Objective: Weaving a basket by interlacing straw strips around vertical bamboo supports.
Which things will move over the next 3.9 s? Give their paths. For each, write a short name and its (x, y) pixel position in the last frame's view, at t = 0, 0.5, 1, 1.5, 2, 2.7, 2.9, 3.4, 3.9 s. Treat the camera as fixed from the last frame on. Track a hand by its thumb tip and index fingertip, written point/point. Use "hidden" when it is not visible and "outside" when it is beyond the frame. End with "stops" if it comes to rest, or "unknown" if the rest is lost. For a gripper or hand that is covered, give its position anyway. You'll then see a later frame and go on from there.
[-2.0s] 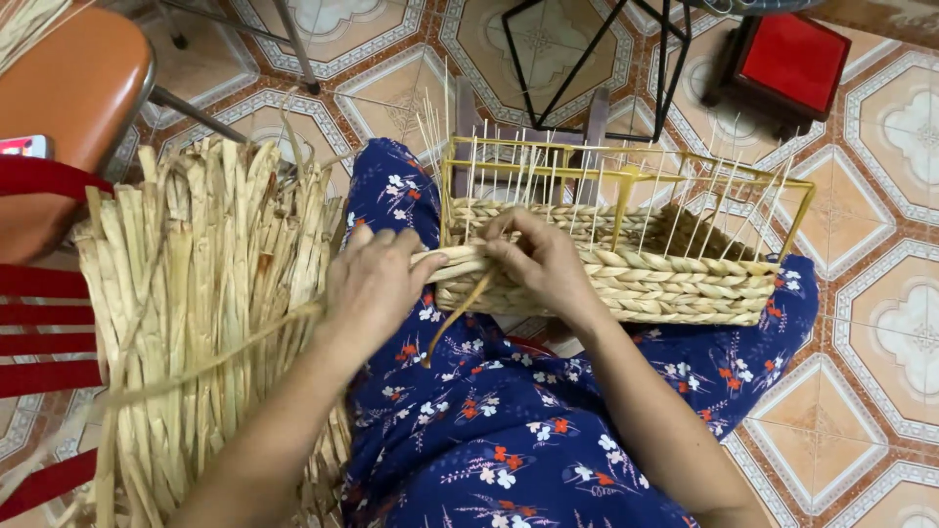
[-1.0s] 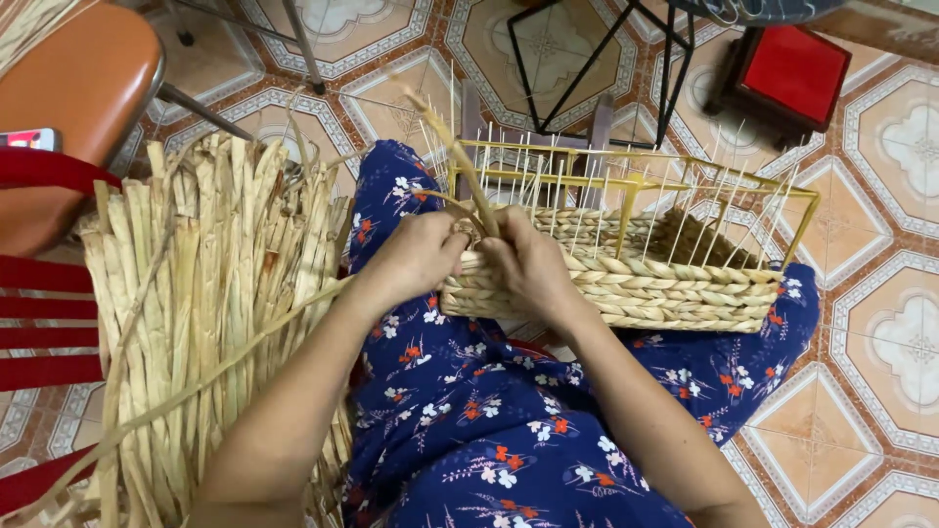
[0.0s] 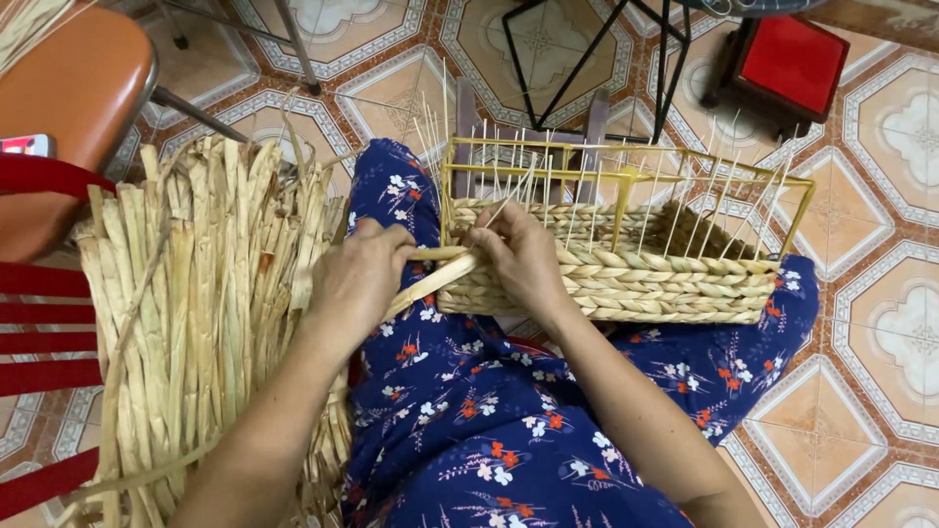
woven straw basket with yellow frame and bamboo stakes: (625, 245) (618, 246) (626, 246) (619, 246) (618, 243) (599, 240) stops
long pale straw strip: (418, 290) (243, 329) (273, 333) (277, 83) (514, 114) (503, 157) (455, 179) (353, 196) (325, 191)
short tapered straw strip: (433, 254) (422, 291) (442, 266) (441, 287) (417, 281) (401, 276) stops
left hand: (421, 255)/(414, 247) (423, 278)/(426, 253) (445, 284)/(431, 249) (427, 219)/(432, 203) (417, 220)/(428, 216) (384, 211)/(388, 208) (363, 202)/(372, 204) (304, 216)/(319, 213) (331, 215)/(311, 195)
right hand: (475, 232)/(478, 230) (449, 262)/(447, 238) (460, 235)/(468, 223) (463, 251)/(457, 221) (485, 250)/(468, 235) (722, 258)/(759, 233) (712, 289)/(752, 269) stops

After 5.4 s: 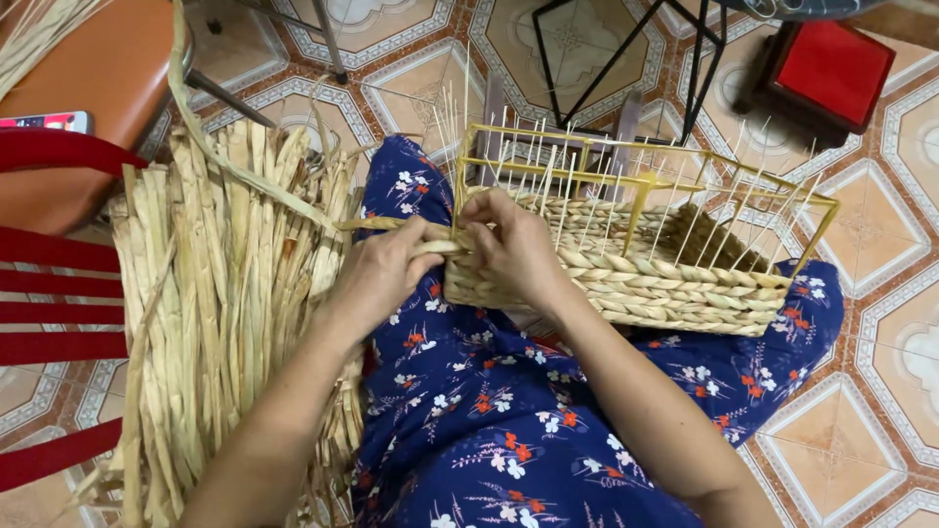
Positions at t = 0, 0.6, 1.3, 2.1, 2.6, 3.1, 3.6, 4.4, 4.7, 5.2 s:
woven straw basket with yellow frame and bamboo stakes: (634, 242) (640, 240) (628, 152) (634, 248) (620, 250) (626, 243) (622, 245) (623, 240) stops
long pale straw strip: (264, 186) (290, 187) (552, 216) (528, 337) (544, 383) (524, 431) (495, 437) (557, 378) (553, 382) (516, 287)
short tapered straw strip: (379, 223) (489, 191) (748, 115) (771, 328) (831, 257) (759, 276) (797, 321) hidden hidden hidden
left hand: (441, 259)/(436, 235) (449, 230)/(440, 223) (394, 161)/(394, 129) (444, 280)/(463, 284) (718, 311)/(735, 303) (788, 363)/(810, 335) (762, 357)/(763, 300) (720, 280)/(741, 251) (743, 279)/(751, 267) (797, 340)/(834, 244)
right hand: (471, 226)/(469, 210) (445, 231)/(464, 214) (792, 227)/(847, 215) (758, 326)/(785, 287) (762, 310)/(769, 299) (750, 308)/(754, 289) (774, 293)/(779, 284) (743, 300)/(752, 285) (738, 310)/(746, 285) (734, 290)/(731, 269)

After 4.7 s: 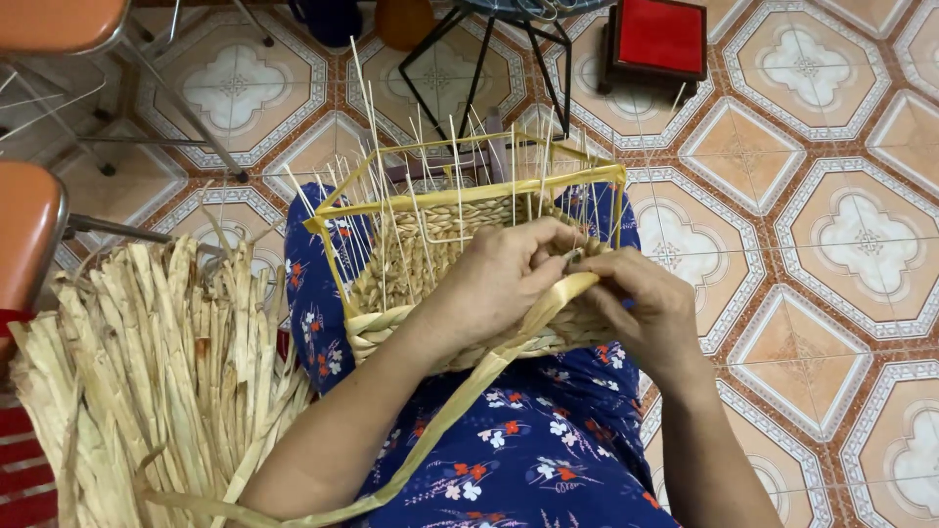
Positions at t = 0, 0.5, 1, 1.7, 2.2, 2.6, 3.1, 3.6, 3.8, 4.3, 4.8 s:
woven straw basket with yellow frame and bamboo stakes: (469, 257) (474, 256) (477, 255) (466, 261) (466, 255) (471, 261) (466, 267) (482, 267) (485, 265) (486, 267) (470, 271)
long pale straw strip: (448, 415) (357, 348) (345, 312) (378, 318) (310, 342) (326, 395) (499, 324) (422, 391) (425, 391) (428, 393) (439, 378)
short tapered straw strip: hidden hidden (532, 346) (535, 284) (537, 241) (537, 248) (504, 296) stops
long straw strip with brown tip: hidden hidden hidden hidden hidden hidden hidden hidden hidden (158, 281) outside
left hand: (569, 261)/(578, 246) (580, 314)/(581, 220) (480, 286)/(470, 271) (539, 337)/(539, 285) (497, 291)/(518, 268) (569, 321)/(564, 309) (476, 317)/(458, 309) (156, 338)/(157, 328) (199, 342)/(198, 337) (170, 292)/(165, 299) (65, 314)/(23, 272)
right hand: (586, 287)/(582, 263) (577, 270)/(568, 253) (571, 282)/(580, 266) (602, 250)/(603, 246) (554, 273)/(554, 258) (562, 272)/(558, 264) (551, 268)/(554, 261) (578, 266)/(577, 258) (581, 266)/(576, 266) (577, 271)/(572, 268) (569, 278)/(574, 263)

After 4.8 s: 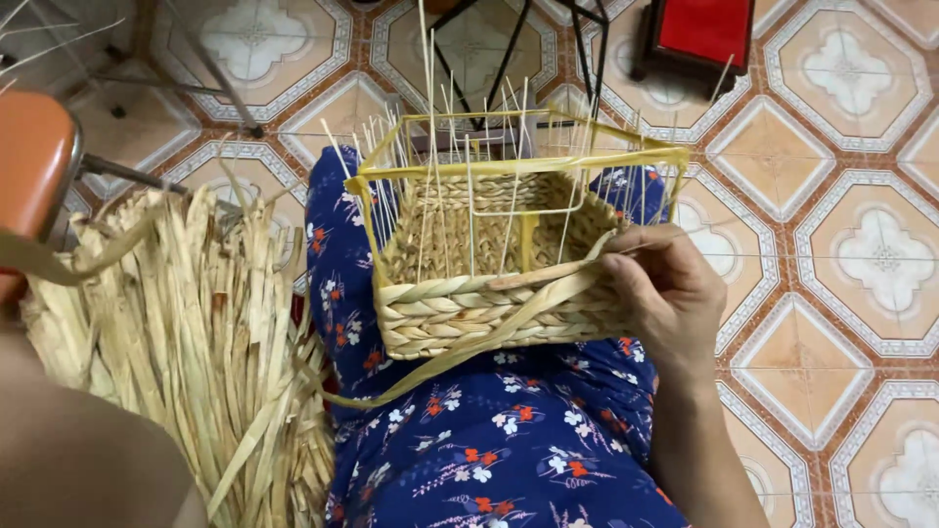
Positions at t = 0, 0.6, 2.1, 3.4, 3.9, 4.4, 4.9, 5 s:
woven straw basket with yellow frame and bamboo stakes: (511, 242) (516, 240) (516, 233) stops
long pale straw strip: (469, 348) (601, 304) (437, 235) (357, 298) (523, 269) (477, 409) stops
long straw strip with brown tip: (73, 271) (330, 330) (234, 242) (296, 321) (280, 265) (386, 232) (324, 184) (327, 203)
left hand: (188, 216)/(159, 158) (590, 283)/(592, 265) (545, 278)/(529, 292) (504, 288)/(509, 275) (527, 343)/(516, 285) (510, 296)/(507, 264) (518, 251)/(519, 252) (519, 251)/(515, 251)
right hand: (614, 259)/(621, 244) (624, 319)/(628, 311) (572, 263)/(577, 245) (540, 304)/(535, 256) (554, 251)/(557, 225) (557, 259)/(554, 240) (534, 293)/(533, 257) (553, 275)/(546, 256)

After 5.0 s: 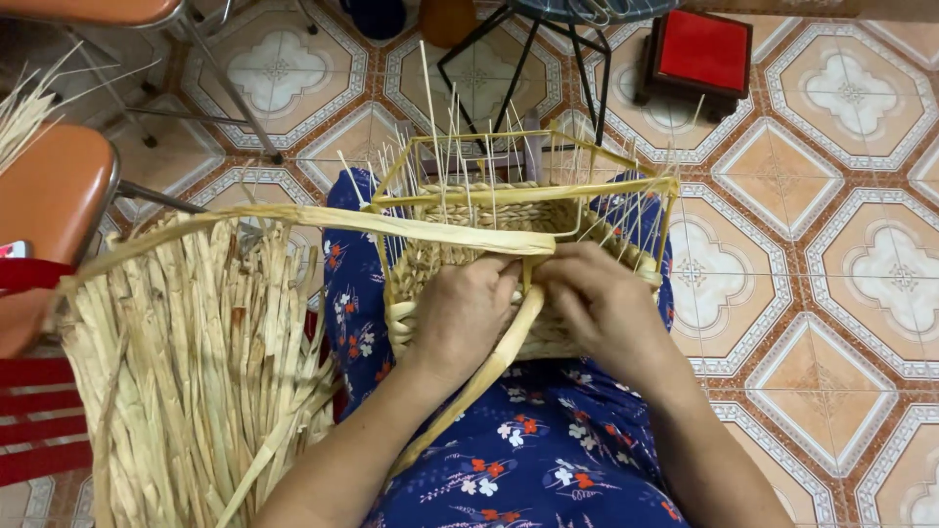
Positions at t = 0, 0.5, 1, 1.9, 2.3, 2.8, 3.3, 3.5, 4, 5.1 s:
long pale straw strip: (469, 393) (469, 393) (469, 393) (469, 393) (469, 393) (469, 393) (517, 328) (497, 308) (456, 296) (446, 350)
long straw strip with brown tip: (337, 219) (716, 161) (674, 269) (626, 340) (452, 269) (350, 310) (320, 329) (308, 334) (213, 366) (344, 267)
left hand: (519, 267)/(516, 267) (507, 258)/(507, 263) (498, 309)/(496, 313) (409, 279)/(414, 273) (330, 304)/(344, 304) (229, 295)/(251, 291) (526, 369)/(514, 286) (474, 341)/(488, 295) (433, 316)/(438, 287) (452, 290)/(454, 275)
right hand: (551, 290)/(544, 271) (581, 229)/(602, 203) (560, 255)/(572, 251) (557, 273)/(566, 257) (700, 264)/(683, 224) (713, 251)/(701, 222) (614, 265)/(598, 249) (645, 264)/(630, 246) (584, 292)/(574, 261) (507, 283)/(507, 271)

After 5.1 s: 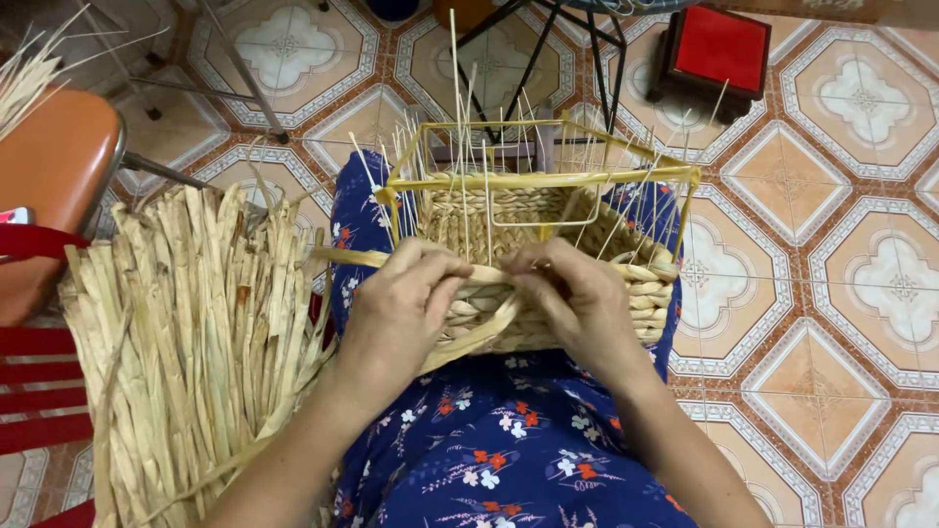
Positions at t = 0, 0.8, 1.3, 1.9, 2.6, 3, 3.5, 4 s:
long pale straw strip: (462, 345) (374, 179) (265, 206) (292, 293) (275, 284) (245, 400) (397, 346) (248, 386)
long straw strip with brown tip: (352, 257) (316, 326) (399, 317) (478, 310) (347, 161) (365, 354) (424, 301) (267, 344)
left hand: (460, 285)/(463, 270) (488, 317)/(475, 289) (510, 317)/(512, 307) (460, 338)/(446, 294) (458, 277)/(456, 286) (445, 306)/(465, 291) (389, 303)/(381, 289) (419, 337)/(419, 295)
right hand: (515, 280)/(515, 268) (509, 282)/(516, 266) (509, 276)/(503, 266) (511, 260)/(519, 254) (486, 276)/(494, 260) (482, 271)/(477, 264) (461, 289)/(468, 268) (486, 267)/(492, 260)

